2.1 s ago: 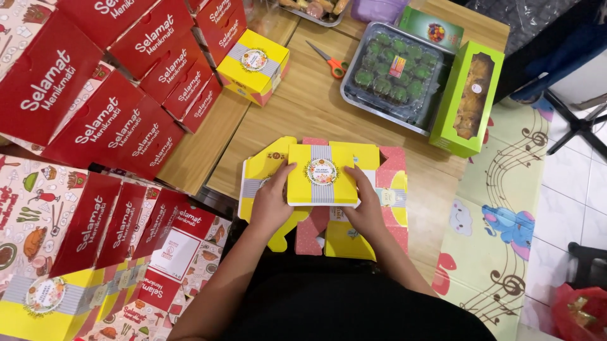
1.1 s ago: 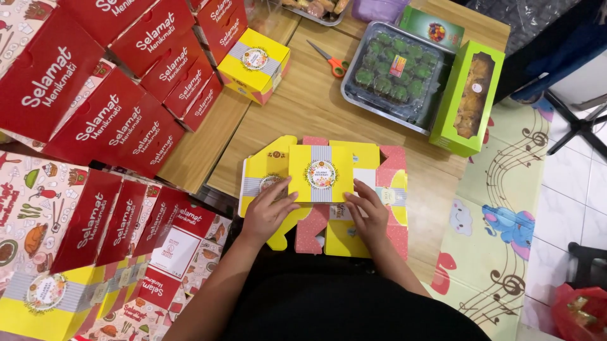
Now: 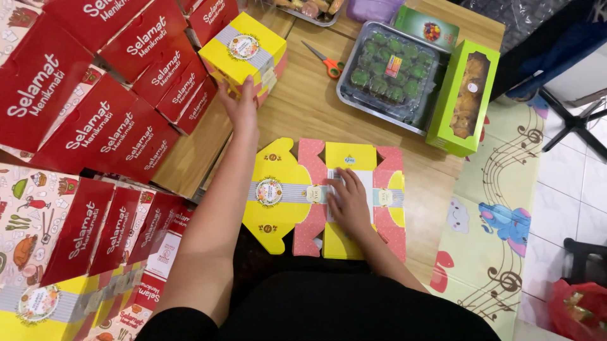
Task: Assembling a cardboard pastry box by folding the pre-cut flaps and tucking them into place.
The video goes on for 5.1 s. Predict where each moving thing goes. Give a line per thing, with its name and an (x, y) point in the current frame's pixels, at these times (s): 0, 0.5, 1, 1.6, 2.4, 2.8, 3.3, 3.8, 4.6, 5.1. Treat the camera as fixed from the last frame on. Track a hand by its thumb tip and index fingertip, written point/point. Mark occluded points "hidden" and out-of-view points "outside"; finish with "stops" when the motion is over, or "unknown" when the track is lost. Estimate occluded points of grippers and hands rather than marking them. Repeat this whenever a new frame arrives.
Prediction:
yellow pastry box blank with white inside: (323, 196) (323, 196) (323, 196) (323, 196) (321, 202) (324, 202) (329, 202) (335, 204) (331, 184) (310, 193)
left hand: (251, 73)/(226, 80) (246, 67)/(236, 83) (253, 62)/(240, 79) (292, 134)/(271, 121) (279, 194)/(256, 172) (274, 193)/(253, 170) (252, 178)/(242, 165) (250, 176)/(246, 160) (219, 188)/(229, 189) (259, 207)/(251, 199)
right hand: (328, 193)/(326, 181) (329, 192)/(326, 181) (328, 193)/(325, 181) (351, 184)/(366, 161) (379, 186)/(400, 173) (381, 183)/(404, 173) (384, 181)/(420, 164) (395, 181)/(412, 163) (409, 202)/(410, 197) (378, 208)/(386, 202)

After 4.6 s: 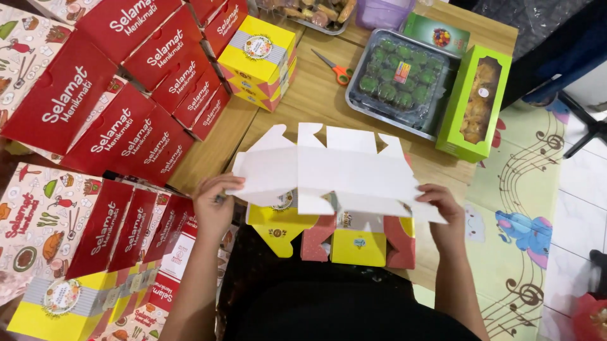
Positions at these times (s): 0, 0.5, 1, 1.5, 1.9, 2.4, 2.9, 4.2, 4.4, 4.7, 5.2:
yellow pastry box blank with white inside: (332, 174) (323, 188) (315, 181) (314, 181) (334, 180) (324, 171) (327, 171) (328, 177) (329, 177) (330, 174) (334, 176)
left hand: (233, 190)/(243, 191) (271, 209)/(263, 202) (340, 257)/(335, 228) (332, 227)/(332, 220) (288, 219)/(289, 217) (323, 226)/(319, 194) (323, 219)/(320, 193) (284, 220)/(255, 185) (262, 196)/(230, 180) (279, 207)/(279, 184) (282, 191)/(268, 160)
right hand: (419, 204)/(419, 199) (388, 211)/(396, 205) (340, 224)/(343, 221) (335, 223)/(340, 213) (353, 237)/(360, 230) (328, 203)/(334, 187) (344, 199)/(357, 175) (297, 239)/(286, 215) (296, 238)/(283, 219) (295, 235)/(294, 201) (357, 245)/(327, 220)

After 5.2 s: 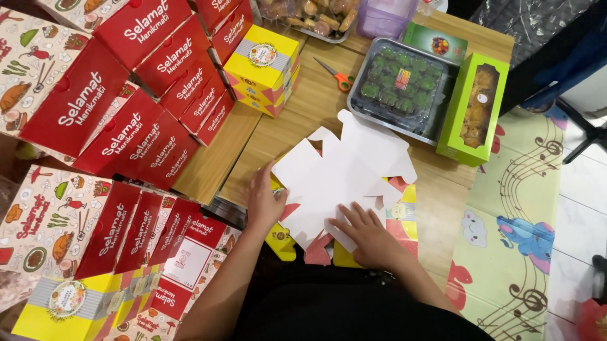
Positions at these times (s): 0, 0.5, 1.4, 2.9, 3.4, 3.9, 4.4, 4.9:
yellow pastry box blank with white inside: (339, 178) (356, 187) (358, 185) (350, 178) (350, 174) (347, 177) (346, 176) (336, 181)
left hand: (287, 193)/(273, 162) (302, 173)/(314, 173) (318, 204)/(317, 177) (373, 221)/(366, 190) (358, 192)/(364, 168) (354, 195)/(366, 180) (355, 195)/(368, 180) (308, 191)/(315, 175)
right hand: (361, 248)/(332, 222) (334, 214)/(325, 212) (382, 248)/(369, 206) (400, 197)/(424, 177) (388, 160)/(406, 141) (401, 171)/(426, 157) (403, 168)/(414, 156) (363, 235)/(372, 207)

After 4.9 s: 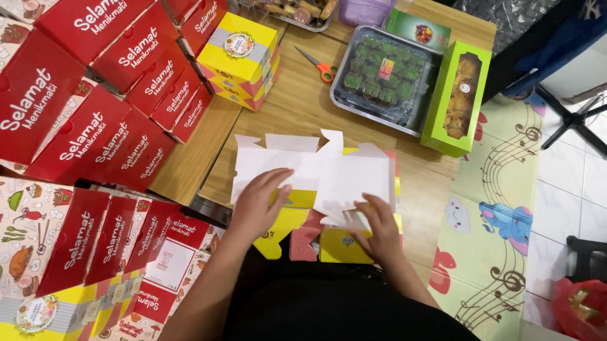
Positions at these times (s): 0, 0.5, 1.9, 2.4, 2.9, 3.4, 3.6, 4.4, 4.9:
yellow pastry box blank with white inside: (317, 177) (320, 173) (332, 169) (295, 192) (290, 185) (301, 160) (301, 157) (289, 159) (284, 165)
left hand: (287, 189)/(294, 172) (263, 213)/(267, 213) (309, 203)/(305, 201) (274, 189)/(280, 183) (278, 187)/(276, 188) (305, 219)/(300, 204) (302, 210)/(299, 205) (325, 182)/(323, 186) (264, 227)/(271, 195)
right hand: (346, 231)/(354, 202) (339, 212)/(340, 214) (320, 200)/(312, 191) (342, 189)/(332, 193) (320, 248)/(313, 245) (327, 206)/(327, 192) (344, 196)/(337, 196) (340, 194)/(335, 190) (331, 191)/(330, 189)

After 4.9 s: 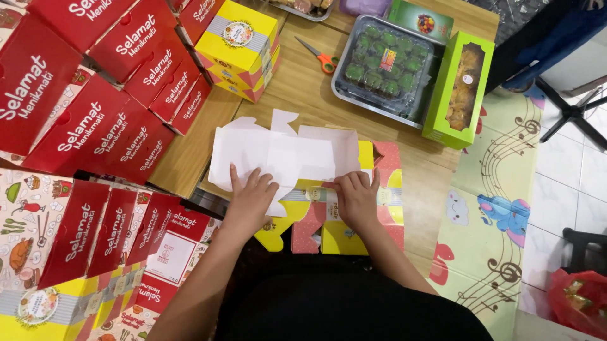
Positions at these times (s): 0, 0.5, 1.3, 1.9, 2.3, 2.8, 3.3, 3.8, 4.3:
yellow pastry box blank with white inside: (287, 158) (288, 154) (291, 152) (294, 157) (292, 155) (325, 151) (339, 157) (342, 162) (314, 170)
left hand: (267, 220)/(275, 189) (290, 186)/(295, 183) (328, 203)/(327, 189) (257, 181)/(277, 171) (321, 214)/(305, 188) (286, 191)/(295, 185) (304, 182)/(304, 182) (306, 192)/(317, 174) (270, 172)/(274, 153)
right hand: (335, 184)/(333, 183) (331, 185)/(329, 186) (336, 191)/(334, 174) (354, 182)/(338, 170) (332, 198)/(322, 186) (337, 191)/(329, 192) (327, 187)/(329, 187) (315, 197)/(315, 190) (330, 197)/(339, 181)

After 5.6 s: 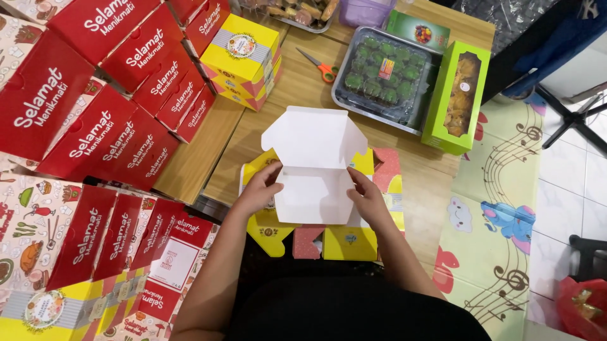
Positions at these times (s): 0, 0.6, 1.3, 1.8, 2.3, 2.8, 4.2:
yellow pastry box blank with white inside: (314, 170) (317, 169) (328, 178) (323, 177) (323, 175) (313, 170) (316, 170)
left hand: (281, 188)/(281, 162) (290, 162)/(279, 130) (291, 191)/(299, 159) (293, 187)/(295, 158) (291, 193)/(292, 161) (279, 187)/(286, 156) (285, 190)/(287, 177)
right hand: (349, 191)/(350, 168) (357, 164)/(369, 130) (354, 193)/(357, 163) (334, 198)/(352, 164) (338, 193)/(350, 157) (341, 184)/(341, 154) (346, 191)/(343, 186)

